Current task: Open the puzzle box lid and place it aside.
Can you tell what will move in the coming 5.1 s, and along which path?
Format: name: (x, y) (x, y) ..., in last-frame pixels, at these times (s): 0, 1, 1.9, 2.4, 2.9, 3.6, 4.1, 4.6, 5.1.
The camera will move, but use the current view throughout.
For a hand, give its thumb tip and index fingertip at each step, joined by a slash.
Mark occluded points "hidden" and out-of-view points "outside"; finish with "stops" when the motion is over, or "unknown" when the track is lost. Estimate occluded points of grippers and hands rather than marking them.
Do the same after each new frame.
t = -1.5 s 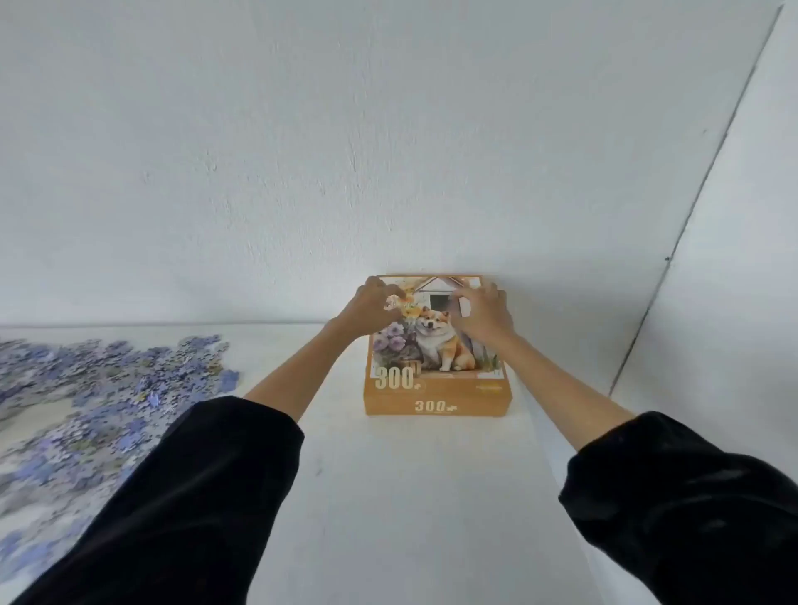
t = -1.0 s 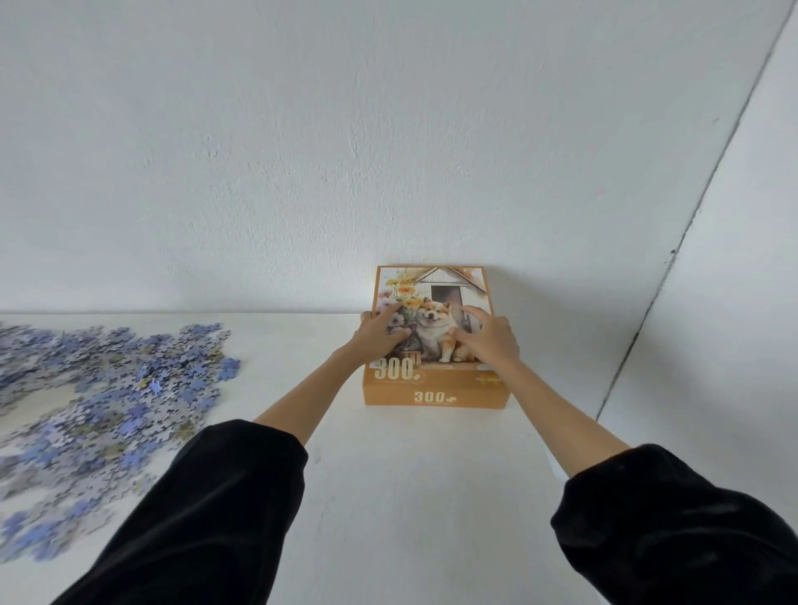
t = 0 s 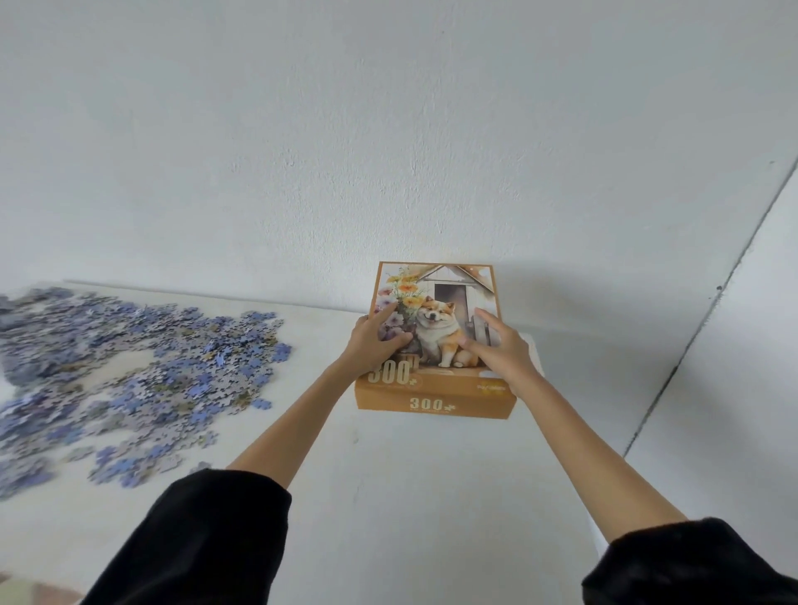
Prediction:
orange puzzle box lid with dog picture: (436, 331) (332, 447) (326, 393) (411, 354) (512, 344) (485, 348) stops
white puzzle box bottom: hidden hidden (358, 477) (358, 477) (358, 477) (358, 477) (358, 477) (358, 477) (355, 448)
left hand: (409, 332)/(394, 302) (298, 448)/(297, 396) (282, 381)/(288, 335) (368, 343)/(365, 304) (475, 340)/(467, 309) (462, 344)/(450, 320) (460, 342)/(450, 321) (347, 381)/(352, 358) (281, 449)/(291, 414)
right hand: (456, 335)/(475, 307) (349, 465)/(389, 419) (350, 407)/(394, 358) (438, 362)/(473, 324) (536, 348)/(552, 323) (507, 349)/(514, 332) (506, 342)/(515, 323) (403, 390)/(408, 360) (375, 462)/(389, 426)

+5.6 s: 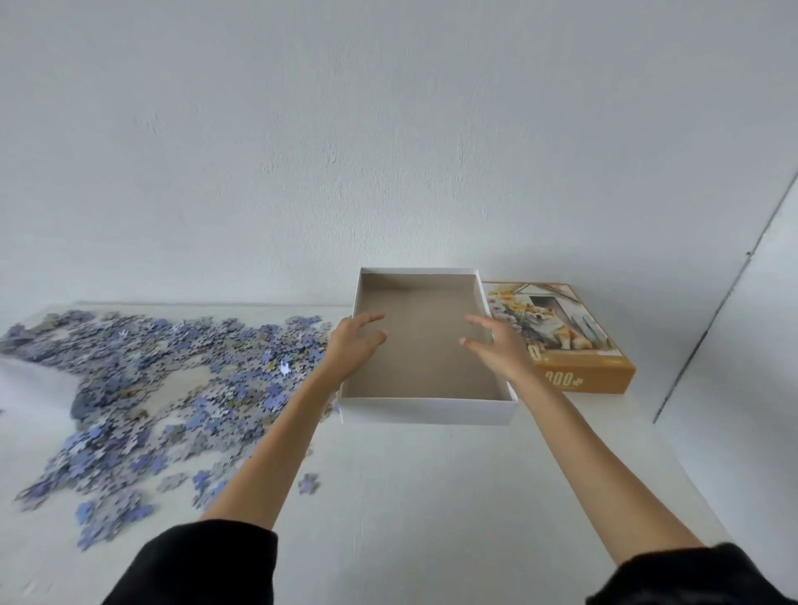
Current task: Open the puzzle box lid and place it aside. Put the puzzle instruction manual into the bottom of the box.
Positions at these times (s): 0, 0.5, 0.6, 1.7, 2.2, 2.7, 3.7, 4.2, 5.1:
instruction sheet with dog picture: (34, 389) (34, 389) (34, 389) (34, 389) (34, 389) (34, 389) outside outside (168, 299)
left hand: (384, 331)/(383, 312) (398, 315)/(399, 303) (397, 317)/(398, 304) (365, 307)/(366, 293) (153, 318)/(152, 303) outside outside outside (157, 315)/(155, 286)
right hand: (460, 337)/(463, 314) (449, 319)/(452, 302) (449, 325)/(451, 308) (426, 324)/(422, 306) (223, 328)/(219, 306) outside/(9, 383) outside outside (231, 315)/(228, 279)

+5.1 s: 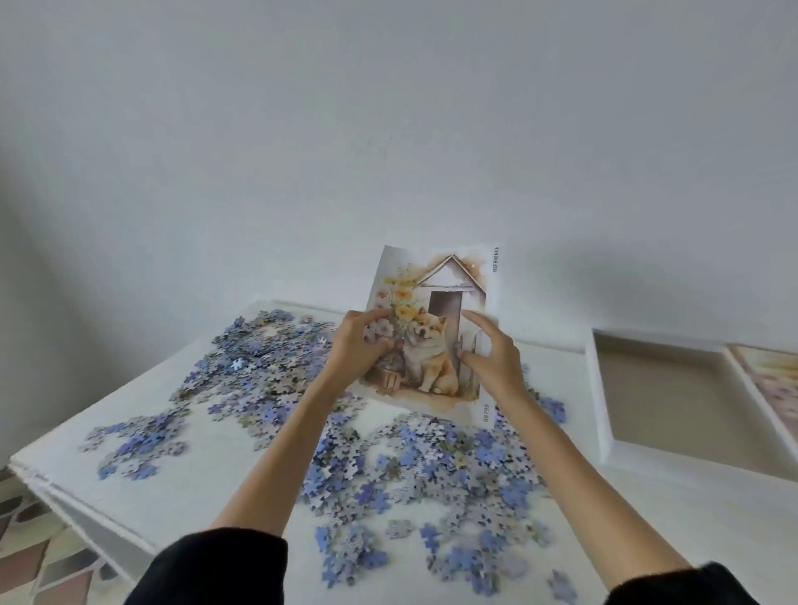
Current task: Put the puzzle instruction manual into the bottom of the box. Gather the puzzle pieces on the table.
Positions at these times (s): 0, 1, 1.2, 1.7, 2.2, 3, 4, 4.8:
instruction sheet with dog picture: (431, 334) (680, 407) (681, 410) (675, 414) (672, 416) (673, 408) stops
left hand: (393, 340)/(390, 309) (646, 409)/(616, 390) (646, 399)/(630, 373) (656, 402)/(636, 382) (641, 381)/(635, 366) (465, 328)/(476, 323) (364, 363)/(379, 355) (386, 341)/(401, 336)
right hand: (462, 352)/(462, 311) (700, 420)/(715, 395) (688, 420)/(699, 395) (705, 403)/(689, 388) (680, 388)/(672, 368) (516, 343)/(511, 327) (424, 375)/(422, 361) (457, 363)/(465, 354)

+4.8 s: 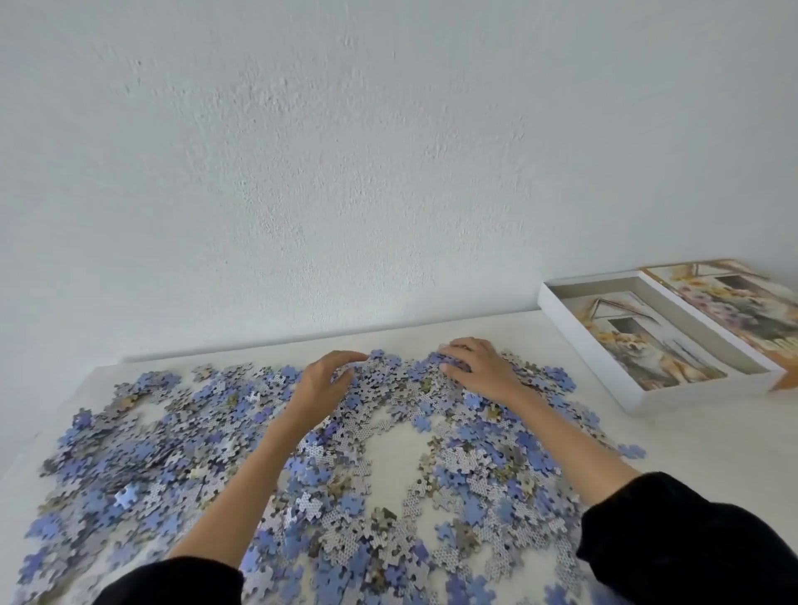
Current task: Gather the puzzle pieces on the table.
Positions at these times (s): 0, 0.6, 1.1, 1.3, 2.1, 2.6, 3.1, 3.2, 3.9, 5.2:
pile of blue and grey puzzle pieces: (324, 468) (338, 462) (339, 461) (339, 463) (348, 462) (349, 462) (346, 467) (344, 469) (323, 466) (368, 448)
left hand: (349, 368)/(366, 355) (365, 381)/(381, 368) (362, 379)/(377, 369) (362, 379)/(378, 369) (367, 391)/(382, 382) (365, 394)/(377, 382) (364, 393)/(378, 383) (363, 394)/(377, 383) (365, 398)/(378, 389) (75, 423)/(72, 412)
right hand: (441, 364)/(439, 349) (525, 358)/(522, 352) (512, 374)/(492, 363) (495, 389)/(480, 374) (557, 420)/(565, 395) (589, 429)/(583, 403) (598, 502)/(608, 457) (580, 484)/(597, 444) (466, 402)/(485, 369) (343, 412)/(354, 379)

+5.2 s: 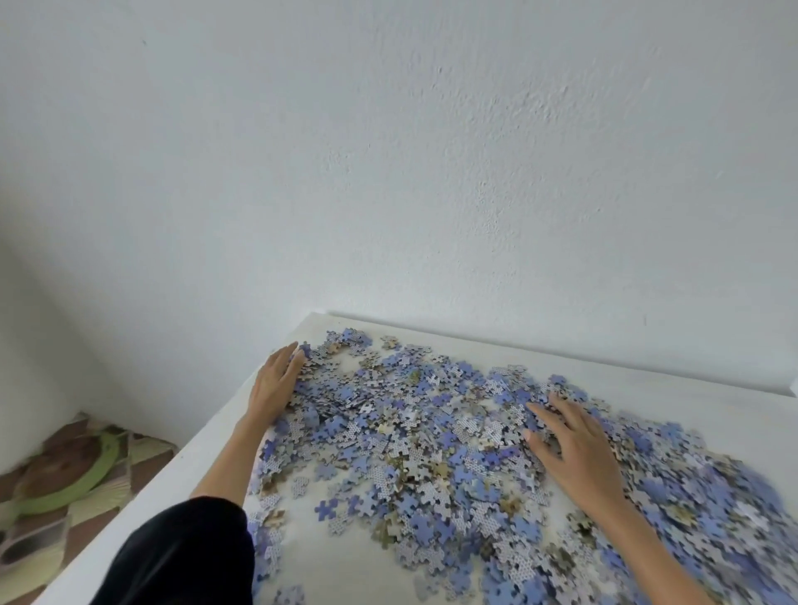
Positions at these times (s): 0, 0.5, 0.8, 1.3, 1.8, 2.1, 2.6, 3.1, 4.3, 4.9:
pile of blue and grey puzzle pieces: (499, 468) (509, 470) (508, 467) (516, 483) (513, 484) (519, 485) (524, 484) (522, 486) (520, 494) (536, 504)
left hand: (302, 353)/(297, 343) (344, 364)/(351, 360) (336, 345)/(344, 344) (367, 326)/(367, 318) (385, 349)/(396, 339) (398, 330)/(398, 323) (448, 358)/(458, 363) (484, 348)/(492, 354) (275, 422)/(282, 406) (321, 425)/(325, 406)

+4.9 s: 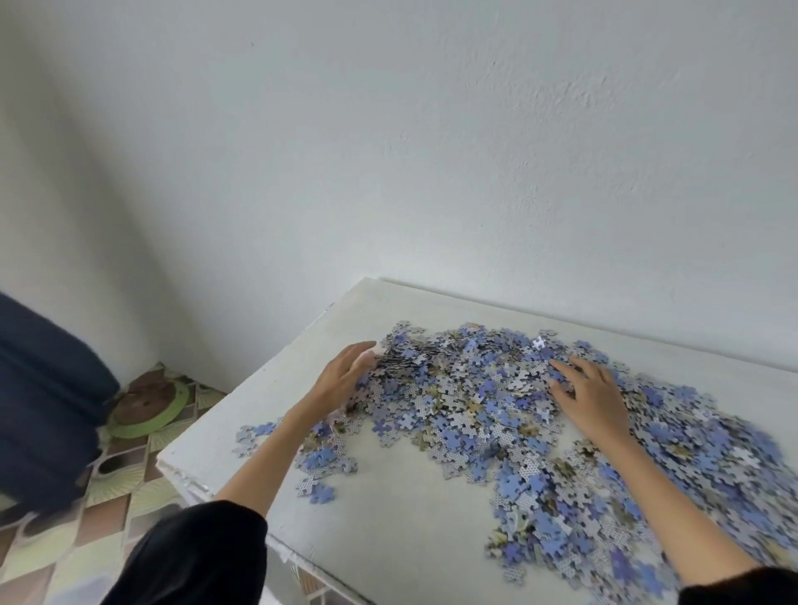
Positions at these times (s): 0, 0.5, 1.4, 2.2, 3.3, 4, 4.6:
pile of blue and grey puzzle pieces: (549, 430) (533, 429) (579, 442) (559, 439) (543, 418) stops
left hand: (375, 349)/(377, 341) (282, 423)/(268, 396) (443, 486)/(450, 409) (500, 482)/(509, 409) (531, 474)/(553, 420) (530, 472)/(550, 422) (490, 439)/(510, 399)
right hand: (553, 381)/(556, 360) (553, 380)/(557, 361) (530, 406)/(537, 371) (507, 494)/(515, 422) (564, 509)/(585, 476) (553, 542)/(586, 487) (663, 525)/(679, 487)

